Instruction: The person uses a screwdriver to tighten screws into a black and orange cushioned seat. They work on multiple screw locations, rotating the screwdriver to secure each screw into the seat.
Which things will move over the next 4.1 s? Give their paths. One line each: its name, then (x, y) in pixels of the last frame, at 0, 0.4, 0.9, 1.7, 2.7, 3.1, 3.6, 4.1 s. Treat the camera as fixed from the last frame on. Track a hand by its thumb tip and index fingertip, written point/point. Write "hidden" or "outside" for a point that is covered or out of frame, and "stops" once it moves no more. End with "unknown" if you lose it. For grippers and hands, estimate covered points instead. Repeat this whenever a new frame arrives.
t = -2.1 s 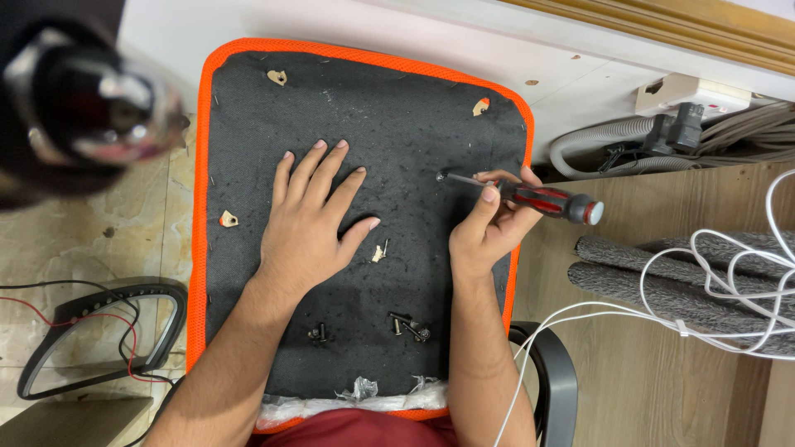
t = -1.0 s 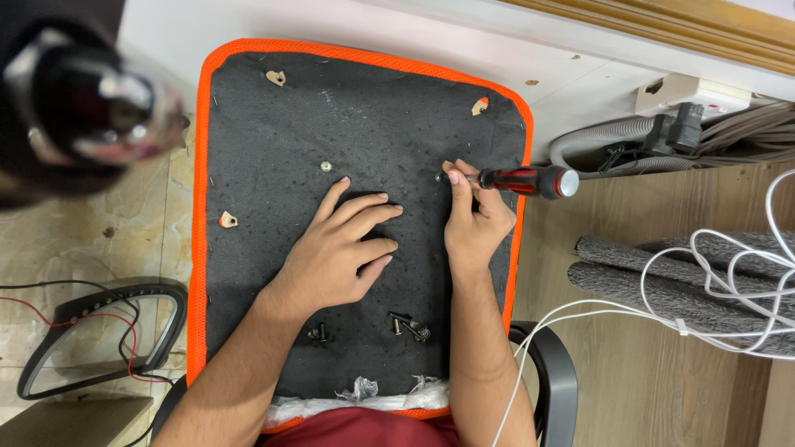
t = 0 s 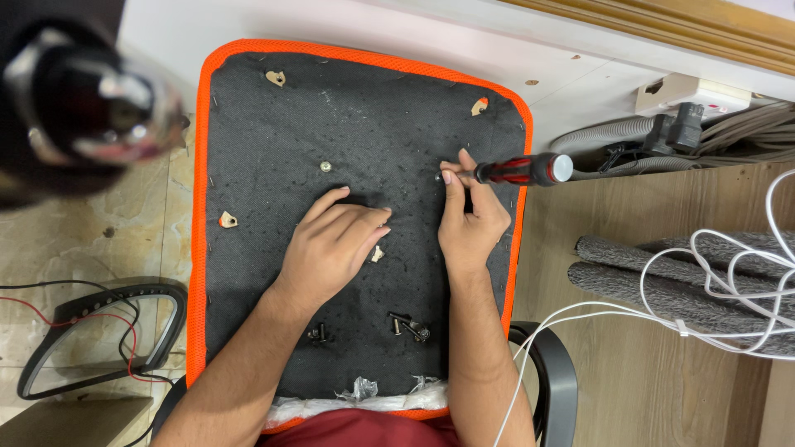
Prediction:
red and black screwdriver: (507, 171) (507, 166) (509, 157) (502, 172) (506, 154) (503, 177) (512, 190) (512, 178)
left hand: (387, 229)/(384, 213) (370, 209)/(366, 195) (368, 209)/(363, 188) (364, 214)/(364, 193) (366, 214)/(364, 184) (374, 217)/(365, 192) (379, 220)/(364, 206) (377, 219)/(366, 207)

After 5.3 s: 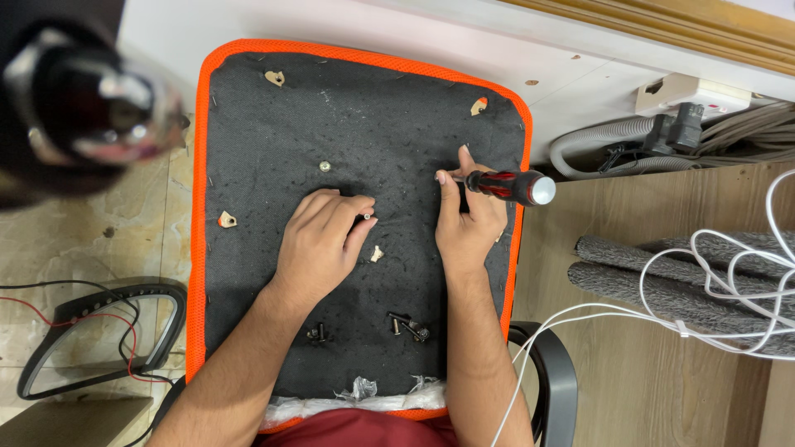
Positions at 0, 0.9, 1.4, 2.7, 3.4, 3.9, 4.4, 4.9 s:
red and black screwdriver: (494, 184) (519, 159) (494, 140) (267, 217) (267, 217) (267, 217) (267, 217) (323, 236)
small silver screw: (368, 216) (364, 213) (352, 203) hidden (361, 220) hidden hidden hidden
left hand: (374, 219)/(369, 203) (372, 214)/(367, 198) (353, 202)/(342, 175) (353, 202)/(351, 187) (369, 217)/(351, 217) (368, 211)/(358, 204) (348, 201)/(344, 204) (303, 192)/(300, 192)
right hand: (443, 173)/(460, 152) (459, 171)/(462, 163) (449, 186)/(447, 179) (360, 239)/(366, 235) (365, 218)/(373, 211) (365, 210)/(366, 205) (352, 235)/(358, 203) (326, 250)/(330, 224)

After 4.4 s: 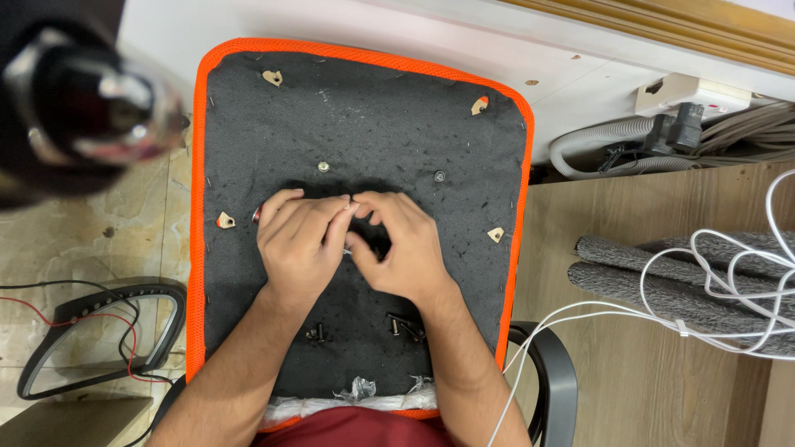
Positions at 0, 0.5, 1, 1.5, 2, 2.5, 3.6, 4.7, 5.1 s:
red and black screwdriver: (258, 215) (322, 236) (466, 184) (427, 223) (432, 221) (413, 222) (387, 167) (373, 178) (392, 182)
small silver screw: hidden hidden hidden hidden (375, 205) hidden hidden (357, 184) (357, 184)
left hand: (348, 201)/(344, 203) (302, 192)/(299, 192) (379, 202)/(375, 198) (376, 204)/(373, 200) (375, 204)/(371, 200) (375, 203)/(372, 203) (353, 182)/(354, 176) (352, 187)/(319, 145) (353, 187)/(325, 150)
right hand: (352, 235)/(357, 202) (326, 249)/(330, 223) (453, 201)/(454, 177) (412, 224)/(406, 201) (411, 224)/(409, 199) (378, 220)/(401, 200) (389, 214)/(406, 174) (376, 232)/(387, 197) (390, 233)/(409, 202)

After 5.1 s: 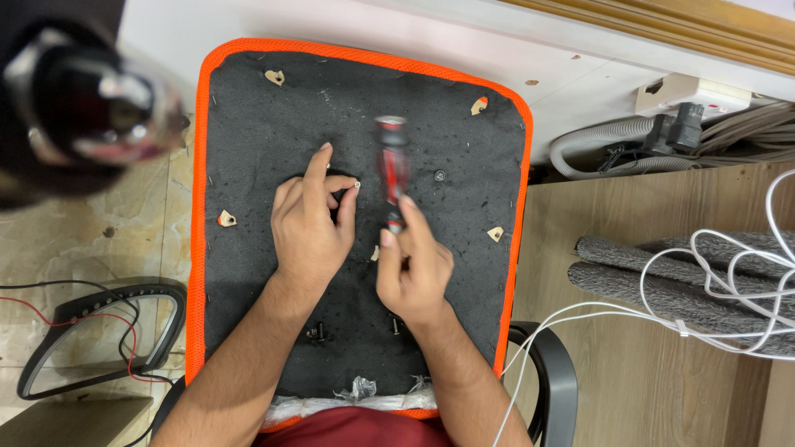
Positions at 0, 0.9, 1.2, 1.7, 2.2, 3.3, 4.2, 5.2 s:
red and black screwdriver: (394, 181) (422, 207) (355, 182) (386, 170) (369, 169) (408, 202) (389, 197) (396, 208)
left hand: (354, 187)/(327, 150) (353, 188)/(328, 153) (347, 192)/(327, 153) (365, 196)/(352, 167) (356, 191)/(352, 170) (356, 188)/(352, 178) stops
right hand: (391, 233)/(410, 202) (394, 238)/(417, 207) (368, 231)/(377, 187) (385, 219)/(396, 182) (378, 220)/(389, 190) (369, 188)/(363, 179) (354, 185)/(360, 181) (357, 190)/(356, 177)

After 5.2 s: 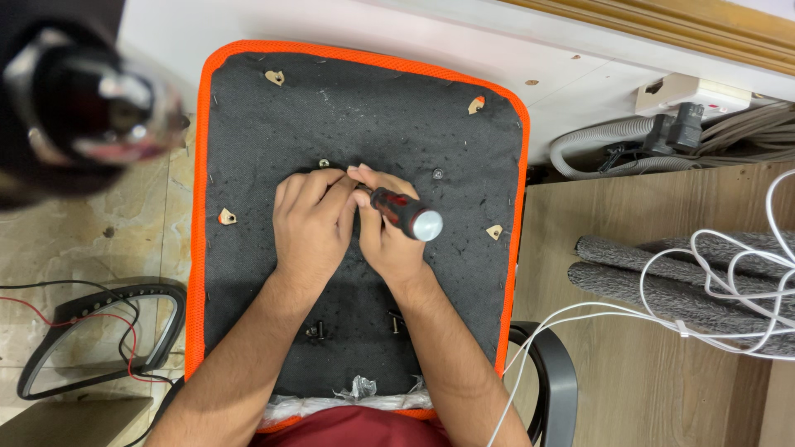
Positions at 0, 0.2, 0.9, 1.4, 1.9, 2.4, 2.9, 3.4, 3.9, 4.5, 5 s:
red and black screwdriver: (396, 209) (392, 210) (396, 224) (409, 205) (392, 219) (393, 220) (397, 201) (385, 208) (371, 213) (387, 209) (391, 214)
right hand: (358, 190)/(357, 177) (361, 194)/(355, 180) (361, 196)/(361, 182) (360, 189)/(373, 182) (355, 193)/(360, 185) (362, 195)/(358, 177) (355, 186)/(365, 177) (348, 185)/(355, 172) (352, 189)/(349, 175) (349, 191)/(353, 179) (355, 190)/(359, 178)

